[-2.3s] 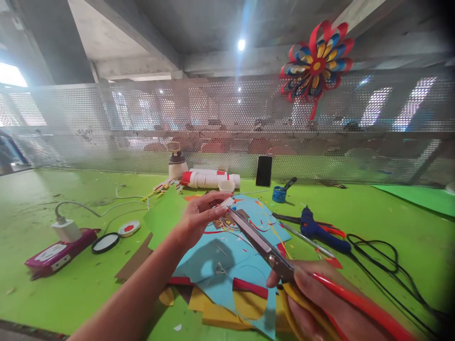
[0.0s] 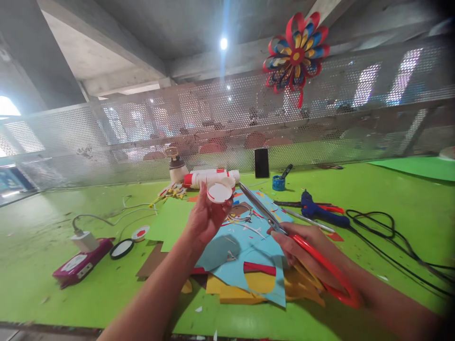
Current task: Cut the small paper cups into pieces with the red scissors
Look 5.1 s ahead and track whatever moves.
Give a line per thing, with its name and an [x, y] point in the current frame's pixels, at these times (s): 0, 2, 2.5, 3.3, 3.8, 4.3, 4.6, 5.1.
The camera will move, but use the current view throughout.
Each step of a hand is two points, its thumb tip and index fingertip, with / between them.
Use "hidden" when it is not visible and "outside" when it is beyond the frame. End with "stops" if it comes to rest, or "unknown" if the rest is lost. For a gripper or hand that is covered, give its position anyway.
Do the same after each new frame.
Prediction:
red-handled scissors: [281, 230] [277, 239] [279, 239] stops
cut-down white paper cup base: [220, 193] [226, 200] [226, 200] [229, 196] [228, 198] [229, 197] [229, 197] [224, 193]
left hand: [205, 179]/[225, 184] [219, 192]/[229, 188] [218, 190]/[230, 189] [224, 197]/[234, 189] [221, 197]/[232, 190] [223, 197]/[233, 189] [224, 199]/[234, 190] [226, 203]/[229, 185]
right hand: [271, 234]/[278, 251] [278, 240]/[284, 267] unknown

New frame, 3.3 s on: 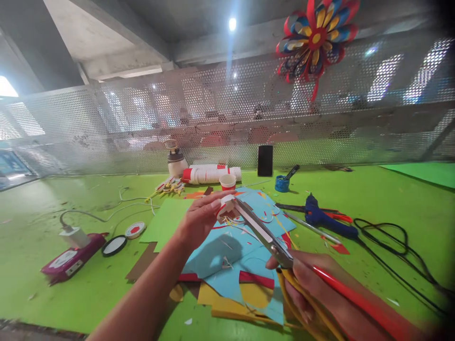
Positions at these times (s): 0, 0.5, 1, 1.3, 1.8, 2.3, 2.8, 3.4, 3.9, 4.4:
left hand: [222, 203]/[233, 194] [218, 202]/[230, 194] [220, 204]/[232, 194] [221, 206]/[233, 195] [223, 212]/[227, 190] [234, 215]/[231, 181] [236, 214]/[231, 183] [233, 205]/[225, 183] [235, 210]/[230, 183] [238, 212]/[230, 182]
right hand: [288, 261]/[287, 296] [290, 267]/[304, 310] [290, 270]/[277, 285] [289, 264]/[277, 281] [286, 271]/[267, 268] [275, 281]/[260, 261] [277, 275]/[260, 255] [275, 273]/[267, 254] [275, 271]/[274, 245] [283, 271]/[277, 242]

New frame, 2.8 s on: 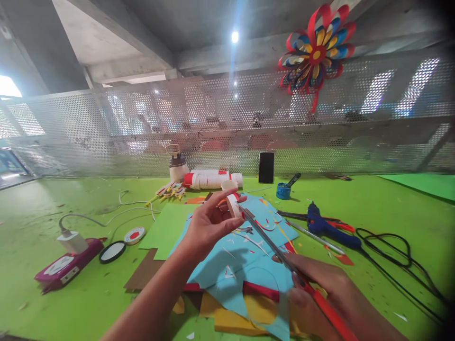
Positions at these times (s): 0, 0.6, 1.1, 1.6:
left hand: [244, 221]/[237, 190] [239, 212]/[231, 190] [241, 217]/[236, 190] [244, 220]/[237, 189]
right hand: [286, 286]/[266, 265] [282, 284]/[272, 263] [283, 282]/[280, 255] [292, 282]/[284, 251]

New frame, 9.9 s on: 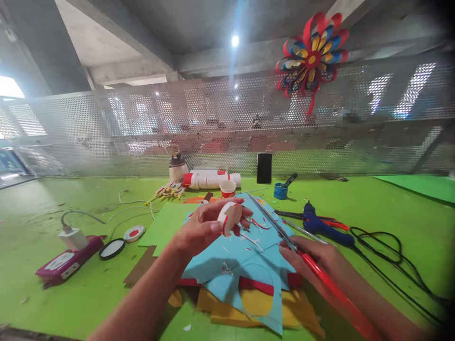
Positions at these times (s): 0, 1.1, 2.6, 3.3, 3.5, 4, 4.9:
red-handled scissors: [293, 247] [285, 255] stops
cut-down white paper cup base: [230, 218] [227, 201] [233, 204] stops
left hand: [222, 225]/[243, 202] [236, 211]/[229, 186] [237, 218]/[235, 189] stops
right hand: [281, 248]/[279, 254] [291, 267]/[274, 248] [303, 273]/[280, 243] [301, 274]/[282, 244] [301, 273]/[282, 244] [302, 275]/[282, 244] [309, 277]/[282, 249]

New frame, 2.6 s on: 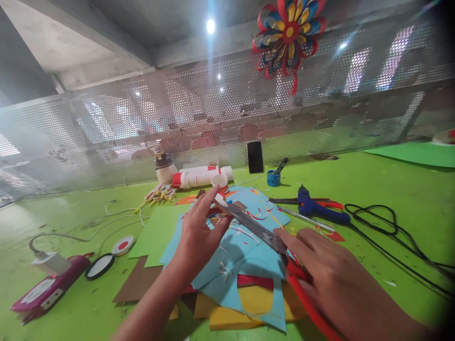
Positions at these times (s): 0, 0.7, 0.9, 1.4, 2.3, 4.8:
red-handled scissors: [281, 248] [280, 248] [280, 248] [280, 249] [282, 250] [286, 236]
left hand: [228, 215]/[221, 185] [229, 214]/[223, 186] [230, 214]/[224, 186] [230, 213]/[222, 185] [230, 214]/[224, 186] [237, 215]/[229, 194]
right hand: [301, 263]/[274, 234] [299, 264]/[276, 236] [299, 263]/[276, 235] [300, 265]/[276, 236] [307, 267]/[277, 240] [290, 243]/[281, 251]

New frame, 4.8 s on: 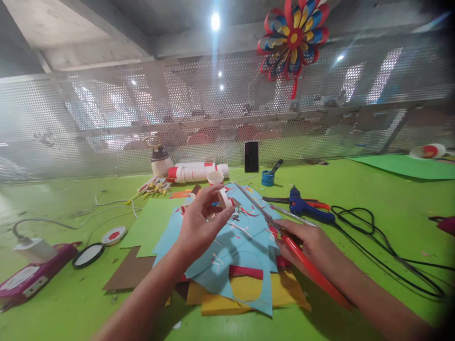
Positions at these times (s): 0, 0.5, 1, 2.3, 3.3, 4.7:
red-handled scissors: [277, 230] [280, 239] [283, 251] [280, 261] [275, 254] [277, 242]
cut-down white paper cup base: [224, 199] [218, 192] [210, 196] [215, 199] [212, 200] [205, 198]
left hand: [234, 208]/[226, 188] [218, 200]/[224, 181] [200, 189]/[222, 186] [209, 192]/[225, 190] [207, 191]/[224, 190] [199, 190]/[214, 186]

